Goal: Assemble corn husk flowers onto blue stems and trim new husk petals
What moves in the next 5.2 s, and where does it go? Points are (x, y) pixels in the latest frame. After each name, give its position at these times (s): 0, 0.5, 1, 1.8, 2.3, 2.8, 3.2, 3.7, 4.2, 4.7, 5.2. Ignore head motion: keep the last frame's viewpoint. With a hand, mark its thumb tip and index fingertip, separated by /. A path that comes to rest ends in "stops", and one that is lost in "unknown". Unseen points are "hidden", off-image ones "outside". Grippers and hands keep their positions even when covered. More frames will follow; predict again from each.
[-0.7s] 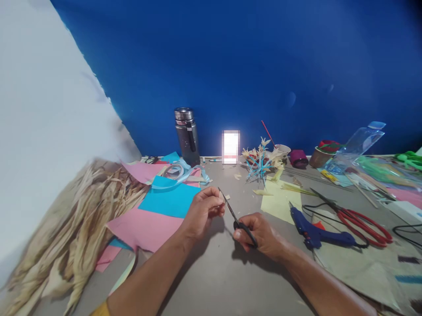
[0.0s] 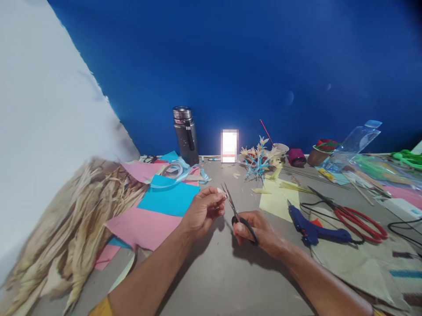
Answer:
black-handled scissors: (236, 214) (234, 218) (236, 209) (254, 200) (245, 203) (235, 211) (234, 212) (234, 212) (239, 206) (236, 219) (237, 217)
small corn husk petal: (221, 192) (218, 192) (219, 191) (238, 217) (230, 195) (226, 191) (225, 193) (225, 193) (227, 196) (223, 203) (221, 199)
left hand: (225, 196)/(219, 199) (222, 199)/(217, 199) (222, 196)/(217, 197) (239, 216)/(235, 218) (231, 201)/(226, 201) (229, 196)/(225, 199) (229, 199)/(226, 202) (228, 199)/(224, 202) (228, 203)/(224, 204) (223, 201)/(220, 202) (221, 197)/(214, 192)
right hand: (234, 226)/(239, 243) (231, 231)/(242, 247) (231, 223)/(239, 240) (241, 217)/(243, 212) (240, 210)/(237, 224) (231, 225)/(235, 238) (228, 225)/(236, 240) (228, 226)/(238, 240) (235, 215)/(239, 234) (238, 234)/(245, 250) (240, 231)/(247, 249)

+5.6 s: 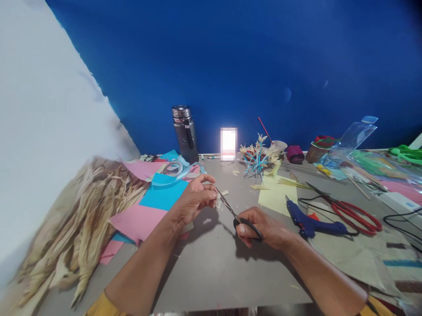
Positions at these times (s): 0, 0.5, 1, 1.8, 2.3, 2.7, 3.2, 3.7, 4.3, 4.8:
black-handled scissors: (235, 215) (235, 217) (251, 196) (258, 191) (256, 191) (255, 194) (251, 195) (251, 224) (251, 229) (246, 236)
small corn husk petal: (218, 198) (217, 202) (235, 210) (240, 200) (241, 200) (229, 192) (216, 184) (226, 183) (215, 183) (236, 174)
left hand: (218, 196)/(213, 183) (218, 198)/(212, 185) (235, 209)/(229, 199) (238, 204)/(237, 205) (245, 205)/(237, 206) (230, 194)/(226, 195) (217, 187)/(214, 186) (228, 184)/(225, 184) (217, 184)/(214, 186) (237, 175)/(233, 174)
right hand: (236, 229)/(249, 245) (233, 231)/(250, 243) (238, 211)/(240, 207) (243, 203)/(247, 199) (241, 203)/(244, 200) (243, 201)/(252, 205) (245, 204)/(255, 204) (253, 239)/(262, 230) (259, 245)/(264, 228) (258, 253)/(261, 238)

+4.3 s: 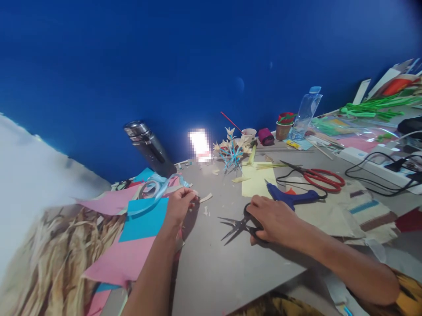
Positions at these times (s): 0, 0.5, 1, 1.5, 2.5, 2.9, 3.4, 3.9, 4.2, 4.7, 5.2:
black-handled scissors: (241, 226) (237, 234) (238, 235) (245, 217) (229, 187) (225, 198) (235, 190) stops
small corn husk petal: (196, 193) (215, 175) stops
pale corn husk strip: (206, 198) (206, 198) (206, 198) (206, 199) (217, 196) (216, 204) (220, 205) (224, 207) (224, 213) (222, 210) (222, 214)
left hand: (197, 194)/(196, 197) (217, 176)/(213, 177) (204, 186)/(203, 186) (201, 205)/(202, 205) (218, 202)/(215, 206) (219, 206)/(215, 212) (220, 211)/(216, 218) (223, 211)/(217, 218) (227, 213)/(217, 221) (224, 212)/(218, 219) (222, 211)/(219, 214)
right hand: (251, 238)/(252, 220) (251, 247)/(251, 231) (250, 247)/(251, 231) (240, 231)/(250, 227) (217, 200)/(222, 196) (220, 217)/(222, 210) (225, 205)/(227, 198) (224, 209)/(228, 203) (223, 208)/(226, 202) (224, 204)/(229, 199) (224, 208)/(228, 204)

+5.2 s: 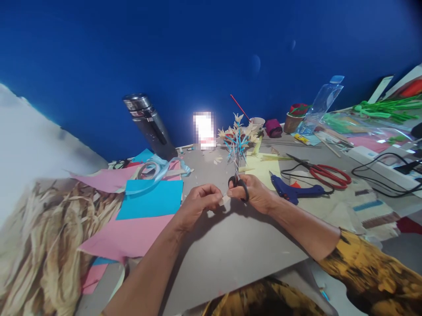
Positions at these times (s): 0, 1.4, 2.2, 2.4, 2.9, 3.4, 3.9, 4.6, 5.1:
black-handled scissors: (237, 178) (219, 197) (220, 198) (220, 199) (220, 199) (238, 181) (239, 183) (221, 197) (221, 198)
pale corn husk strip: (225, 199) (199, 175) (199, 175) (199, 175) (198, 175) (210, 182) (224, 196) (206, 177) (206, 177)
left hand: (225, 196)/(222, 199) (205, 179)/(203, 186) (205, 180)/(202, 184) (203, 180)/(201, 184) (203, 180)/(198, 186) (219, 188)/(213, 192) (223, 196)/(218, 201) (211, 182)/(207, 186) (211, 183)/(207, 186)
right hand: (227, 193)/(231, 189) (215, 209)/(228, 222) (213, 212)/(231, 222) (213, 213)/(231, 223) (216, 210)/(232, 225) (223, 194)/(226, 185) (229, 199)/(229, 193) (215, 210)/(228, 221) (215, 211)/(229, 221)

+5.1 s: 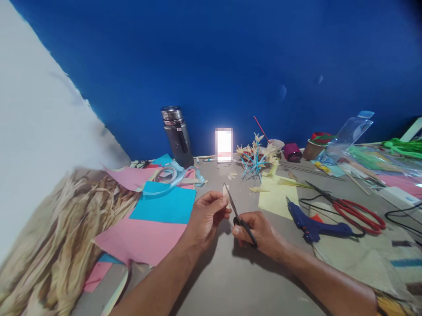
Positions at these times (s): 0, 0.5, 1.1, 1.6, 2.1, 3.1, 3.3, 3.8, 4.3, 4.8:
black-handled scissors: (237, 216) (237, 215) (238, 216) (237, 218) (238, 219) (238, 220) (238, 220) (238, 218) (255, 203) (256, 206)
pale corn husk strip: (226, 191) (225, 191) (224, 193) (223, 194) (224, 196) (224, 198) (225, 199) (227, 200) (235, 208) (236, 214)
left hand: (231, 199)/(224, 201) (231, 199)/(223, 202) (229, 198)/(222, 203) (227, 197)/(221, 200) (227, 197)/(221, 200) (227, 200)/(220, 204) (228, 200)/(220, 203) (230, 200)/(222, 204) (235, 205)/(229, 207) (239, 212)/(232, 216)
right hand: (231, 229)/(242, 245) (228, 231)/(246, 244) (228, 235)/(248, 247) (228, 238)/(248, 245) (230, 237)/(250, 249) (237, 236)/(251, 254) (235, 236)/(250, 254) (235, 235)/(250, 252) (239, 218)/(241, 213) (240, 221)/(244, 216)

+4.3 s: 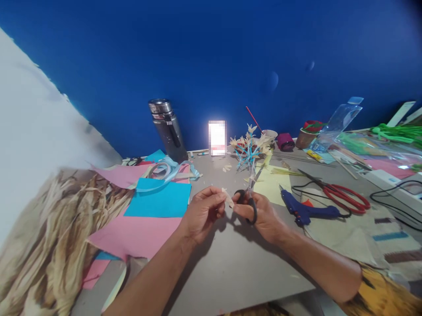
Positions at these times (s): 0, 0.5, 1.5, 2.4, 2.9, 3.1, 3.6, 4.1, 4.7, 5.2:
black-handled scissors: (248, 193) (249, 196) (250, 194) (251, 195) (236, 201) (233, 208) (241, 196) (255, 195) (257, 189) (250, 191)
pale corn husk strip: (228, 199) (230, 205) (232, 206) (233, 210) (223, 186) (221, 187) (222, 191) (237, 211) (237, 198) (231, 198)
left hand: (228, 196)/(222, 199) (232, 203)/(225, 207) (233, 207)/(229, 210) (226, 192)/(228, 204) (221, 189)/(217, 194) (222, 188)/(220, 193) (222, 192)/(219, 194) (237, 212)/(232, 214) (233, 199)/(232, 204) (235, 201)/(228, 203)
right hand: (233, 208)/(235, 203) (234, 211)/(237, 206) (231, 211)/(238, 209) (240, 217)/(241, 211) (234, 218)/(231, 220) (229, 225)/(232, 229) (229, 212)/(234, 214) (239, 213)/(241, 206) (240, 200)/(243, 197) (235, 204)/(239, 201)

